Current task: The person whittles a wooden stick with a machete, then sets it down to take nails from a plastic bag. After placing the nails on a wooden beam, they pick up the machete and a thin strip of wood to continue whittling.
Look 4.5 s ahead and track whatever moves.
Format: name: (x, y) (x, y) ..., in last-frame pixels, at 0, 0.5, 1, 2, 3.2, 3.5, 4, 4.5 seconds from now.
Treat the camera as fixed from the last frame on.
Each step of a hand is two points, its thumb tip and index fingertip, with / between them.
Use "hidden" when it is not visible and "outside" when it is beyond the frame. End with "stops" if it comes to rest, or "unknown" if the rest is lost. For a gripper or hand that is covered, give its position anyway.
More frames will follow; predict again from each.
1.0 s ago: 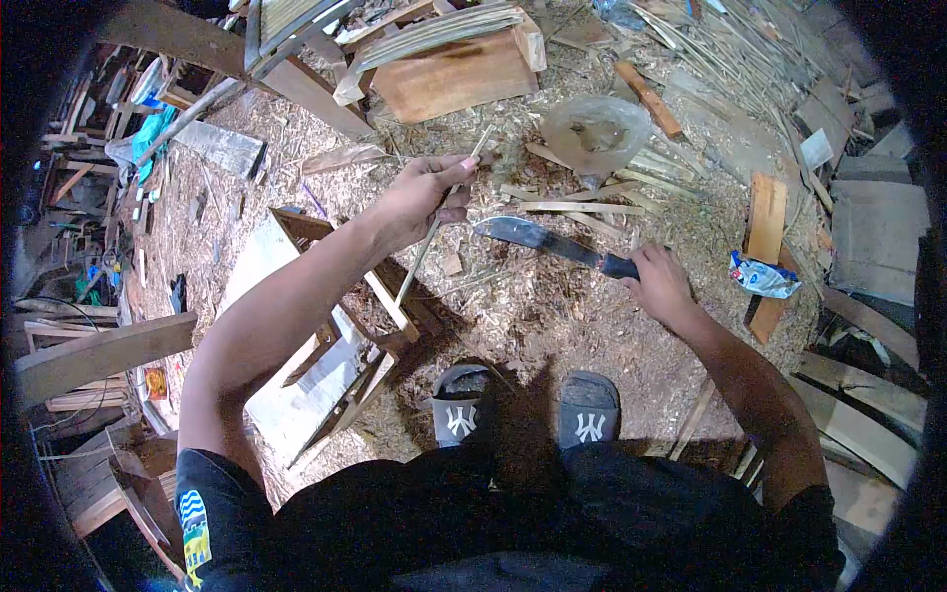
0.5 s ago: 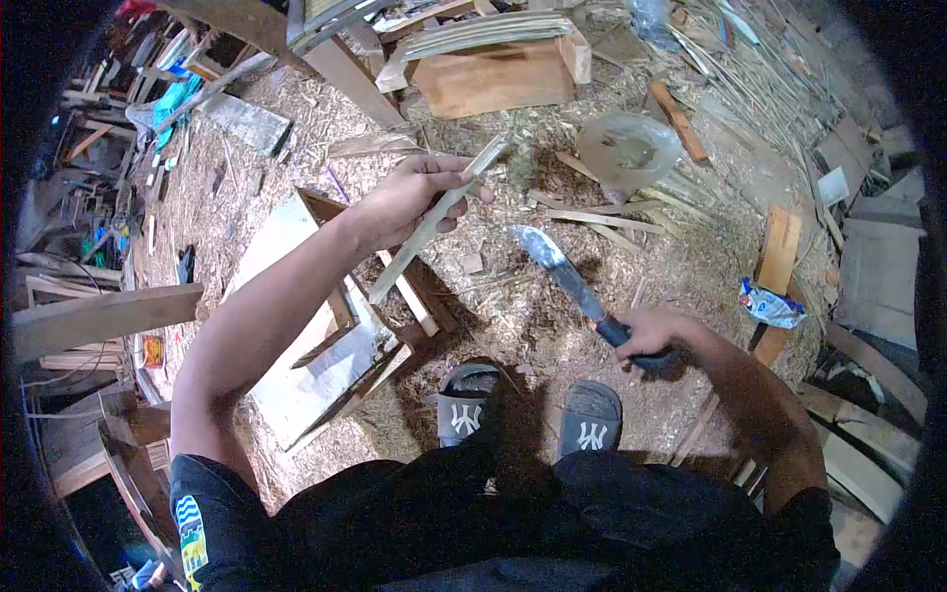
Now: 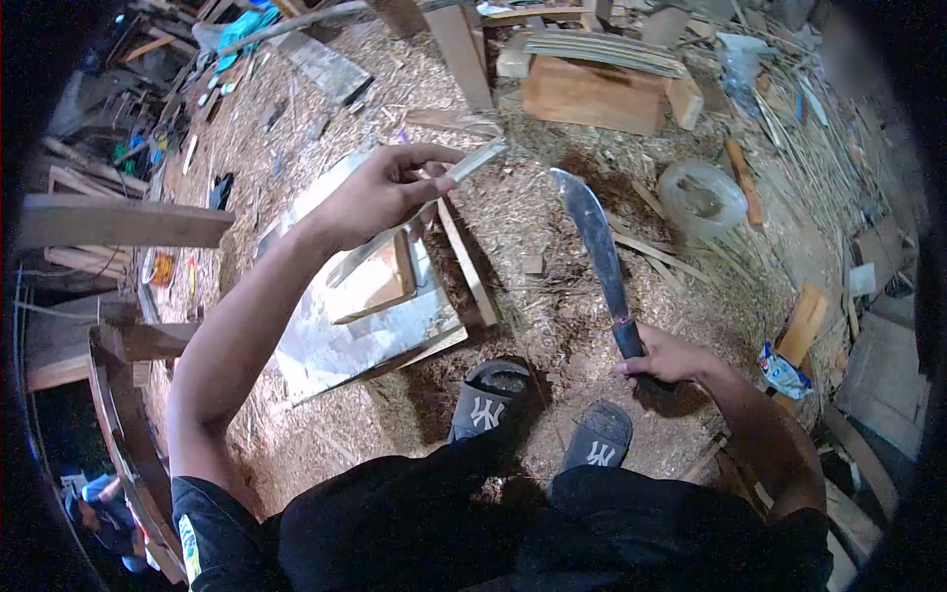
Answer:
black-handled machete: (611, 281) (511, 217) (436, 262) (424, 268) (436, 265) (428, 267) stops
thin pale wooden stick: (414, 201) (334, 270) (324, 277) (329, 276) (334, 272) (339, 278) (340, 288) (337, 288)
left hand: (449, 181)/(462, 164) (355, 266)/(365, 230) (345, 285)/(353, 250) (344, 298)/(358, 251) (342, 292)/(361, 244) (347, 282)/(353, 249) (346, 286)/(340, 302) (343, 278)/(336, 310)
right hand: (616, 364)/(614, 343) (545, 304)/(534, 279) (460, 323)/(457, 267) (467, 345)/(456, 278) (475, 337)/(482, 325) (466, 341)/(478, 332) stops

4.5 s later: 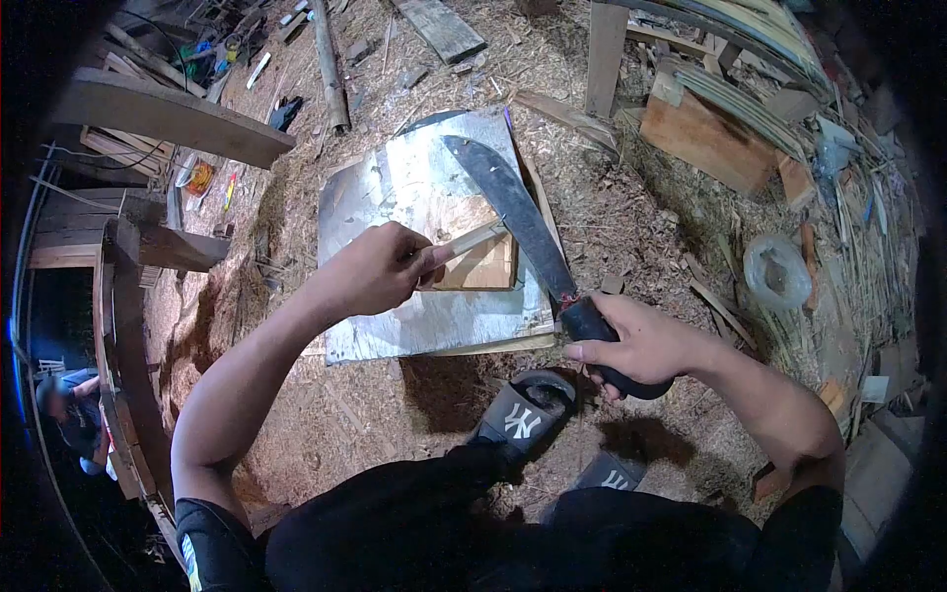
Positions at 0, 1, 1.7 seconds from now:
black-handled machete: (545, 262) (536, 238) (531, 231)
right hand: (570, 350)/(582, 343) (593, 334)/(606, 305) (615, 325)/(629, 294)

